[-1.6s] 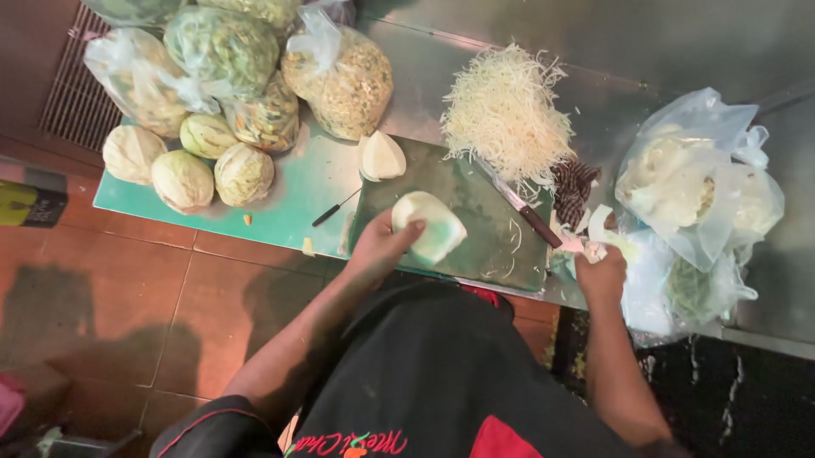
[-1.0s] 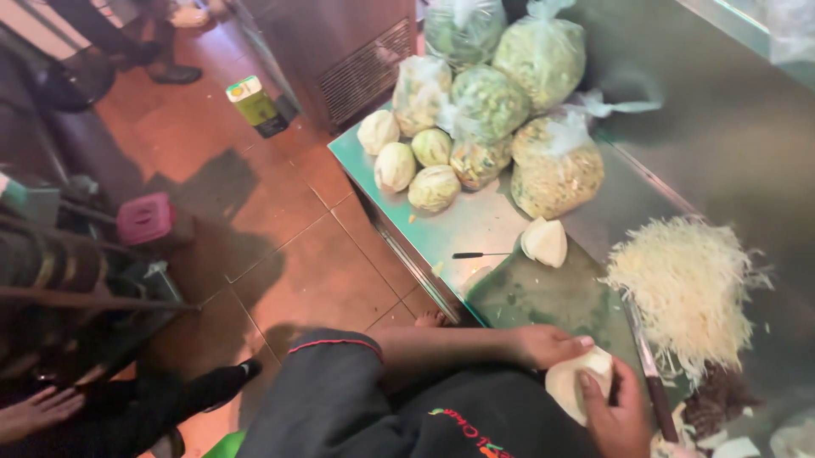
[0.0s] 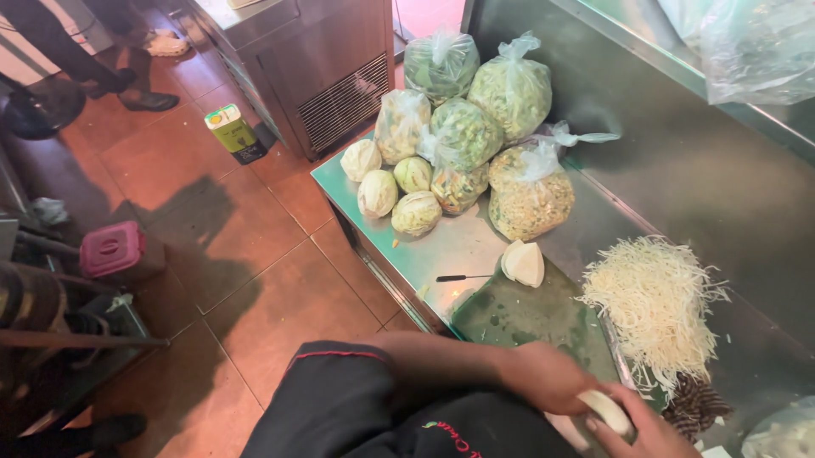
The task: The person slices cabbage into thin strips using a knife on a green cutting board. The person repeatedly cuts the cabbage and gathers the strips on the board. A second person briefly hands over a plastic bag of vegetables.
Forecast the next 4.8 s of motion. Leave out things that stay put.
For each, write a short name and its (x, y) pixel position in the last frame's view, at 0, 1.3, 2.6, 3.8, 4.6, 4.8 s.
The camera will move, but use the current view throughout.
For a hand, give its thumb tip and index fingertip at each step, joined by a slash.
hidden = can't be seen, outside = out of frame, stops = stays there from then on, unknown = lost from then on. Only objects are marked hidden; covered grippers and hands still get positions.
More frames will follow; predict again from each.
cabbage wedge: (601, 415) (548, 383) (566, 352) (547, 340) (558, 353) (560, 358)
large kitchen knife with brown handle: (620, 363) (620, 363) (620, 363) (615, 347) (563, 369) (566, 363)
left hand: (585, 415)/(582, 405) (533, 378)/(550, 367) (502, 351)/(512, 317) (534, 345)/(545, 334) (542, 356)/(553, 351) (546, 357)/(560, 352)
right hand: (593, 420)/(603, 381) (554, 328)/(553, 316) (535, 301)/(553, 288) (623, 384)/(637, 376) (541, 402)/(548, 407) (550, 394)/(554, 404)

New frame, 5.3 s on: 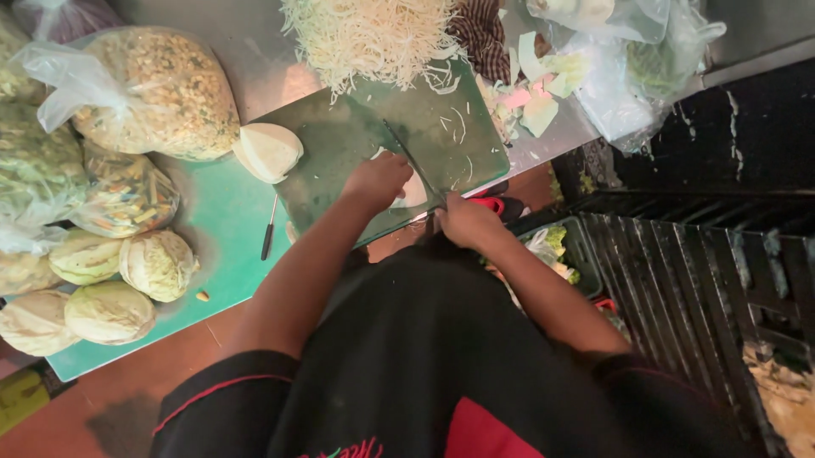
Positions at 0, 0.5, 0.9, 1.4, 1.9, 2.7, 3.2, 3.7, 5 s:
large kitchen knife with brown handle: (418, 170) (415, 178) (420, 184) (418, 188) (417, 187) (422, 188) (419, 194) (416, 193) (423, 188)
right hand: (439, 212)/(454, 206) (434, 221)/(450, 214) (435, 224)/(448, 219) (435, 234)/(443, 222) (425, 223)/(438, 214) (431, 222)/(445, 219) (427, 234)/(445, 218) (422, 229)/(440, 219) (433, 222)/(439, 220)

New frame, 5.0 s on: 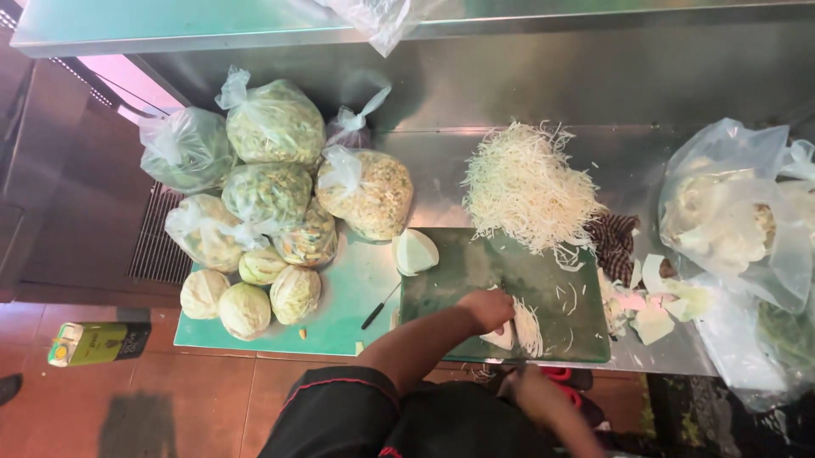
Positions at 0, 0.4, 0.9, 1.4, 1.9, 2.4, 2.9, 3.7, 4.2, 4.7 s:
large kitchen knife with brown handle: (516, 341) (517, 335) (503, 323) (512, 346) (500, 331) (504, 338) (501, 340) (512, 330) (507, 339) (505, 310)
right hand: (511, 375)/(517, 377) (509, 372)/(518, 370) (498, 361)/(500, 372) (509, 390)/(509, 389) (494, 374)/(509, 374) (503, 381)/(511, 377) (492, 383)/(500, 382) (513, 369)/(524, 374) (501, 380)/(518, 378) (505, 353)/(513, 372)

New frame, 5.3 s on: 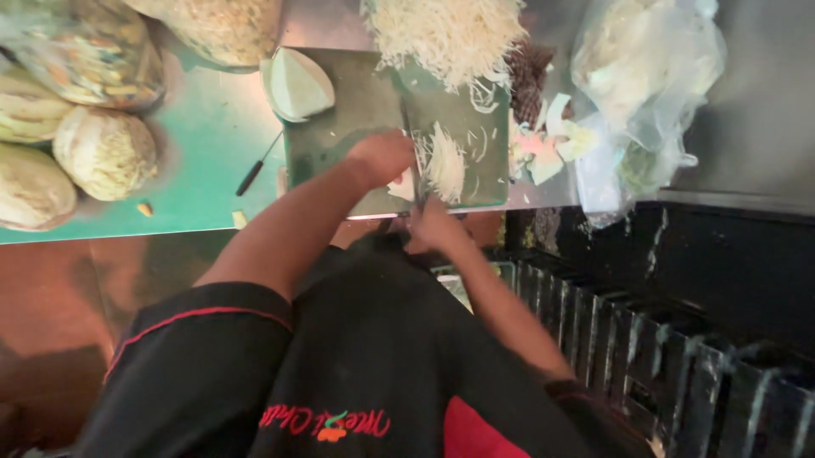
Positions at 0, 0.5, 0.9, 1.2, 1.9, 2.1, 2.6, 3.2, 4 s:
large kitchen knife with brown handle: (416, 165) (411, 155) (412, 149) (414, 147) (411, 156) (409, 179) (409, 163) (404, 182) (406, 188)
right hand: (412, 208)/(428, 208) (407, 227)/(422, 217) (412, 212)/(418, 219) (415, 198)/(422, 213) (414, 206)/(416, 220) (407, 224)/(420, 222) stops

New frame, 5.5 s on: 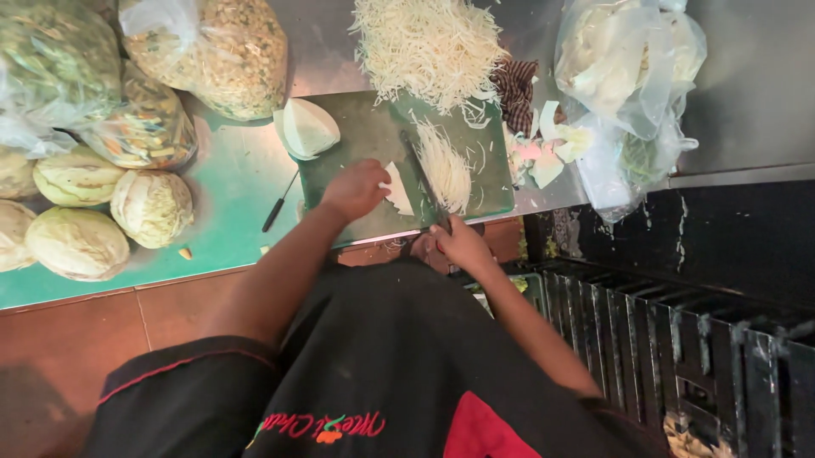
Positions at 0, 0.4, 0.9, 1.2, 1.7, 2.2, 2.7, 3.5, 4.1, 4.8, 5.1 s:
cabbage wedge: (396, 190) (397, 199) (395, 205) stops
large kitchen knife with brown handle: (427, 186) (405, 185) (402, 196) (404, 200) (406, 204) (402, 196) (397, 194) (395, 187) (391, 197) (395, 195) (404, 194)
left hand: (384, 192)/(383, 184) (387, 198)/(386, 193) (385, 200)/(385, 194) (382, 199)/(385, 193) (383, 201)/(385, 192) (385, 203)/(385, 195) stops
right hand: (434, 228)/(445, 223) (423, 227)/(436, 224) (414, 244)/(430, 237) (416, 256)/(423, 236) (413, 256)/(430, 245) (413, 253)/(430, 246) (407, 244)/(421, 238) (407, 238)/(425, 236) (402, 245)/(420, 240) (405, 244)/(419, 237) (424, 244)/(441, 241)

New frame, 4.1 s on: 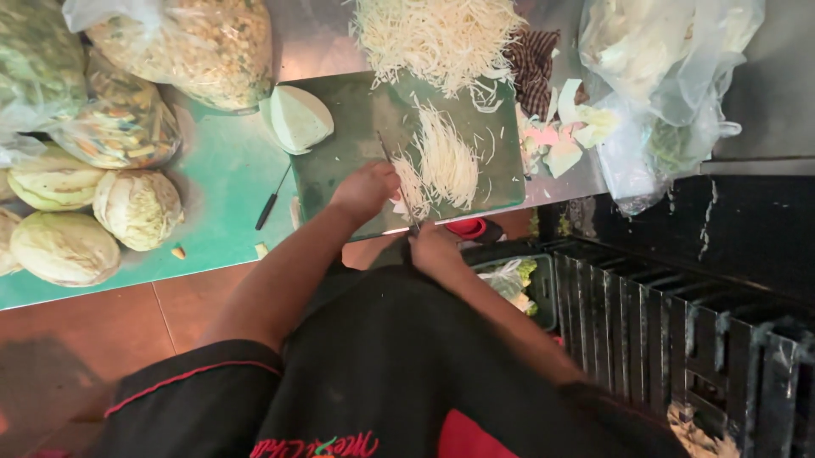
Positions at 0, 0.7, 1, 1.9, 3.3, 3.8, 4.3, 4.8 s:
cabbage wedge: (399, 202) (398, 197) (403, 199) (404, 201) (382, 204) (390, 200) (406, 196) (399, 198)
large kitchen knife with brown handle: (399, 188) (402, 187) (411, 188) (417, 176) (428, 179) (421, 176) (415, 180) (405, 189)
small bunch of cabbage strips: (447, 158) (447, 158) (447, 158) (447, 158) (431, 167) (441, 157) stops
left hand: (394, 197)/(391, 195) (383, 200)/(392, 191) (383, 197)/(391, 193) (395, 199)/(400, 188) (362, 206)/(373, 193) (365, 209)/(381, 193) (388, 200)/(398, 193) (380, 196)/(383, 197)
right hand: (411, 239)/(429, 232) (414, 238)/(428, 229) (433, 240)/(450, 235) (428, 231)/(444, 228) (442, 238)/(453, 232) (430, 227)/(444, 222) (420, 230)/(435, 224) (417, 238)/(435, 219)

